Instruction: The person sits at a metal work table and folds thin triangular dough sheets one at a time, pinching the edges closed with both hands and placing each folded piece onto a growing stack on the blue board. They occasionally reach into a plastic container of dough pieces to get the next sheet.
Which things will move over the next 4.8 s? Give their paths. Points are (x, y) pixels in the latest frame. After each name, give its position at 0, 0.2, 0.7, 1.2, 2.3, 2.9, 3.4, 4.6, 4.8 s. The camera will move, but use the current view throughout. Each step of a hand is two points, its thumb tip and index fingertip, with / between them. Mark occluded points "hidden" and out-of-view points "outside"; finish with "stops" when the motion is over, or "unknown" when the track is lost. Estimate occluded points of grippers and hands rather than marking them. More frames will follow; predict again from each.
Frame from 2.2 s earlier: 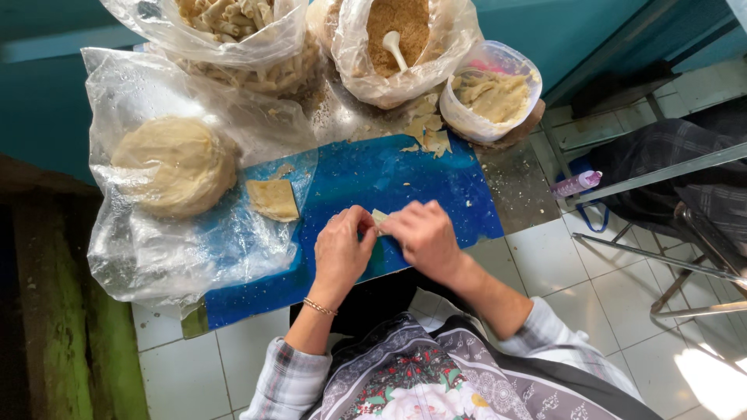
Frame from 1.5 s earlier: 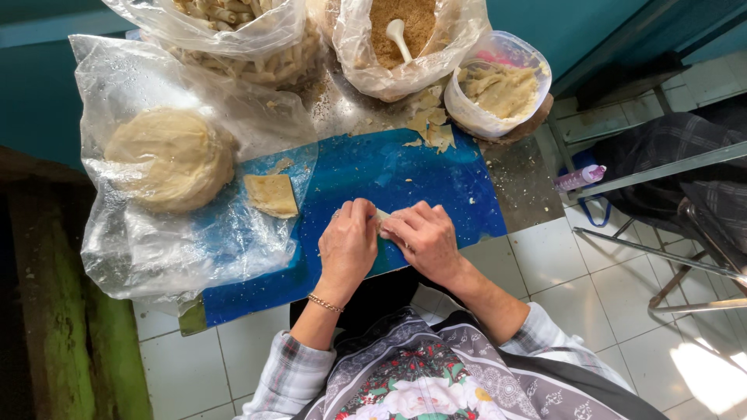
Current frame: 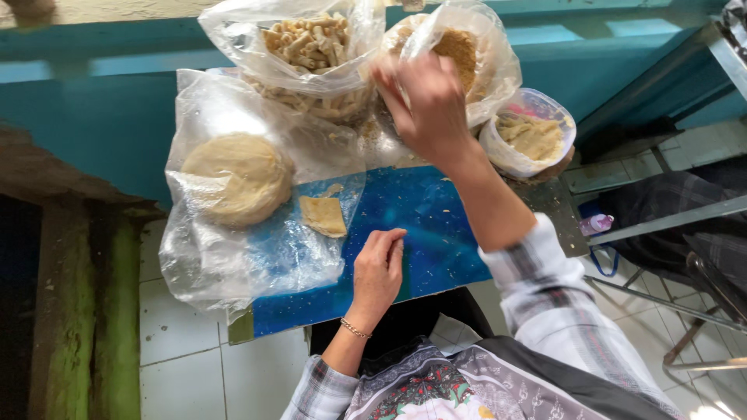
small stack of cut dough sheets: (322, 215) (322, 215) (311, 204) (334, 196) (408, 243) (408, 249) (403, 250) (406, 262) (407, 264)
small rolled dough wrapper: (376, 66) (311, 50) hidden hidden hidden hidden hidden hidden hidden
left hand: (399, 241)/(403, 232) (402, 240)/(405, 232) (383, 257)/(385, 248) (329, 194)/(330, 183) (400, 250)/(398, 243) (410, 259)/(402, 248) (405, 259)/(399, 247) (407, 266)/(400, 257) (406, 266)/(400, 258)
right hand: (383, 91)/(383, 85) (313, 92)/(312, 87) (317, 211)/(324, 196) (350, 189)/(345, 181) (418, 253)/(419, 240) (425, 254)/(421, 246) (420, 259)/(415, 250) (424, 264)/(419, 261) (427, 258)/(420, 255)

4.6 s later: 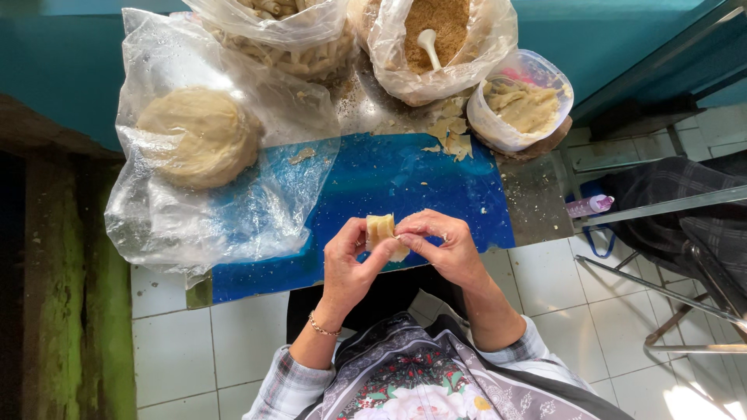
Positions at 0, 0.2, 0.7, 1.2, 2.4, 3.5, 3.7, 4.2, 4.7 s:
small stack of cut dough sheets: (383, 234) (385, 236) (299, 192) (293, 195) stops
white plastic spoon: (430, 47) (430, 47) (430, 47) (430, 47) (430, 47) (429, 39) (426, 43) (432, 56) (399, 196)
left hand: (388, 239)/(382, 228) (388, 239)/(382, 230) (290, 185)/(280, 170) (357, 222)/(358, 202) (364, 239)/(375, 217) (377, 216)/(364, 215) (375, 215)/(366, 215) (371, 215)/(363, 214) (373, 220)/(369, 210)
right hand: (407, 237)/(402, 233) (411, 231)/(405, 228) (414, 216)/(399, 206) (441, 194)/(440, 178) (413, 218)/(388, 200) (435, 52)/(443, 44) (443, 39)/(449, 38) (452, 52)/(446, 50) (416, 193)/(410, 186)

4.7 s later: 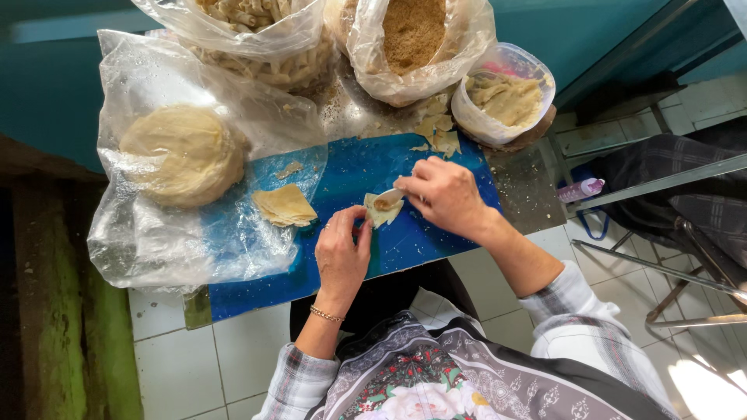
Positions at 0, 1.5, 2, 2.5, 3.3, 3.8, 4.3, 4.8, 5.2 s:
thin dough wrapper for a filled roll: (383, 208) (381, 206) (376, 203) (378, 213) (384, 220) (381, 216) (378, 210) (273, 40) hidden
white plastic spoon: (391, 197) (396, 62) stops
left hand: (368, 223)/(363, 213) (380, 224)/(376, 218) (373, 217)/(373, 214) (372, 220)/(366, 219) (379, 227)/(377, 224) (378, 218)/(377, 215) (375, 215)/(376, 197) (275, 221)/(271, 203) (290, 190)/(273, 171)
right hand: (408, 193)/(402, 186) (394, 212)/(402, 202) (384, 223)/(380, 209) (381, 228)/(380, 218) (388, 230)/(390, 224) (388, 220)/(388, 213) (392, 212)/(386, 199) (271, 89)/(283, 80) (309, 199)/(313, 187)

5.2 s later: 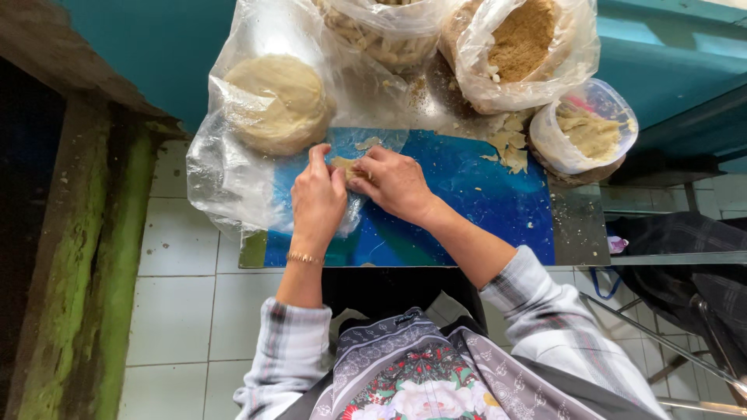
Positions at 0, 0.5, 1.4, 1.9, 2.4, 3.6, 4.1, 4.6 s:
small stack of cut dough sheets: (345, 170) (370, 167) (399, 188) (410, 192) stops
thin cut dough sheet: hidden hidden hidden hidden hidden (463, 177) (442, 186) (451, 185)
left hand: (337, 169)/(326, 146) (361, 159)/(350, 137) (390, 182)/(385, 161) (401, 192)/(398, 164) (404, 195)/(398, 167) (396, 191)/(392, 170) (397, 191)/(392, 172) (407, 200)/(402, 177)
right hand: (353, 182)/(359, 171) (374, 165)/(374, 156) (441, 185)/(437, 169) (417, 198)/(422, 184) (419, 195)/(413, 187) (476, 176)/(472, 173) (432, 203)/(435, 194) (418, 216)/(425, 202)

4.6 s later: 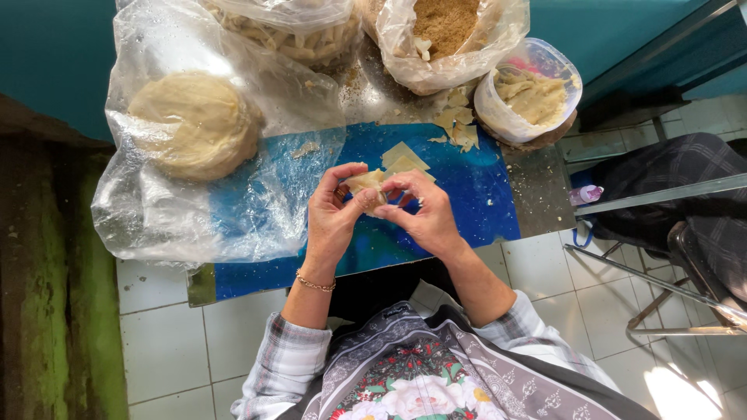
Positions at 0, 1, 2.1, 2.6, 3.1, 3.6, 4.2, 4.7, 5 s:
small stack of cut dough sheets: (366, 188) (361, 190) (372, 193) (366, 190) (375, 194) (384, 207) (342, 208) (343, 209) (390, 226)
thin cut dough sheet: hidden hidden (398, 185) (404, 202) (402, 216) (405, 215) stops
thin cut dough sheet: hidden hidden hidden hidden hidden hidden (421, 206) (400, 233) (415, 229)
left hand: (371, 192)/(362, 169) (358, 190)/(349, 170) (366, 197)/(361, 167) (357, 192)/(349, 165) (363, 196)/(356, 168) (374, 211)/(363, 185) (325, 209)/(313, 187) (327, 213)/(314, 189) (371, 224)/(366, 199)
right hand: (386, 206)/(390, 191) (398, 207)/(404, 195) (407, 193)/(402, 185) (432, 206)/(426, 195) (405, 224)/(413, 211) (394, 215)/(391, 206) (444, 203)/(442, 194) (405, 253)/(406, 238) (413, 236)/(416, 221)

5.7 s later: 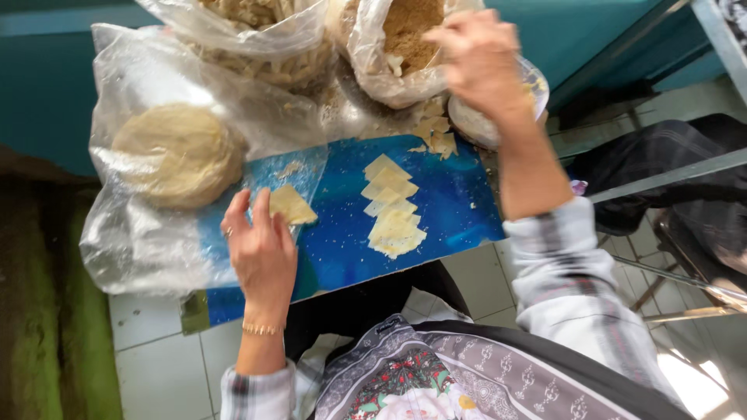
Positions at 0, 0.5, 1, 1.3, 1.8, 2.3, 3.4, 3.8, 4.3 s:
left hand: (278, 219)/(268, 194) (388, 244)/(391, 231) (454, 101)/(440, 95) (447, 89)/(440, 95) (381, 246)/(381, 236) (387, 245)/(386, 232) (356, 192)/(365, 180) (357, 190)/(366, 181) (362, 197)/(370, 183)
right hand: (431, 74)/(426, 57) (483, 155)/(485, 131) (450, 141)/(456, 122) (464, 121)/(475, 105) (423, 202)/(404, 197) (421, 184)/(381, 189) (415, 136)/(395, 119) (473, 149)/(474, 123) (444, 146)/(426, 132)

